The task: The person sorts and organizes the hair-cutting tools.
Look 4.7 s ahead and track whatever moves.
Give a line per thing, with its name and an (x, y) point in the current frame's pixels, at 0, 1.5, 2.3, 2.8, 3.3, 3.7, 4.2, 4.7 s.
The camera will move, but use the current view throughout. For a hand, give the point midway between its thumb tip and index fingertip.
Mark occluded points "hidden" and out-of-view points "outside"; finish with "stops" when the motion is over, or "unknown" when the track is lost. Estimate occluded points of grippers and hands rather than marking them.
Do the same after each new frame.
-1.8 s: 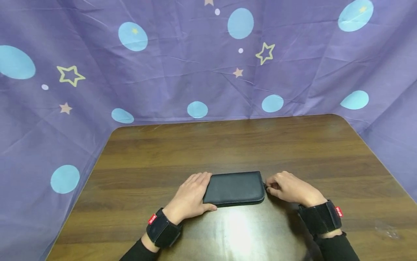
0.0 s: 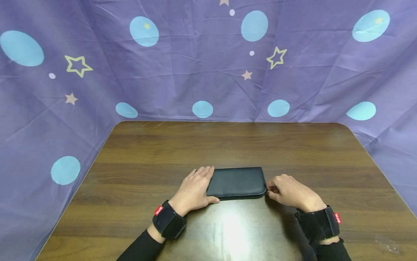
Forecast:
right hand: (267, 195) (259, 204) (255, 206) (251, 206) (247, 206) (243, 206) (240, 207) (237, 207)

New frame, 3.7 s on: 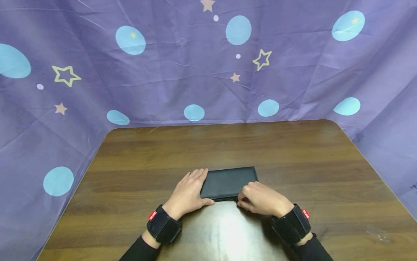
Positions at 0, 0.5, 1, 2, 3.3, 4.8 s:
left hand: (206, 186) (206, 185) (206, 185) (216, 203) (221, 201) (211, 204)
right hand: (236, 206) (233, 207) (230, 207) (228, 207) (230, 188) (229, 183)

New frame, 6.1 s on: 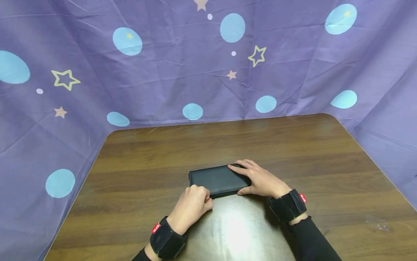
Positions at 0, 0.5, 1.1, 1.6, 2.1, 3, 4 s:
left hand: (200, 201) (195, 202) (189, 204) (186, 204) (182, 199) (179, 185) (177, 179)

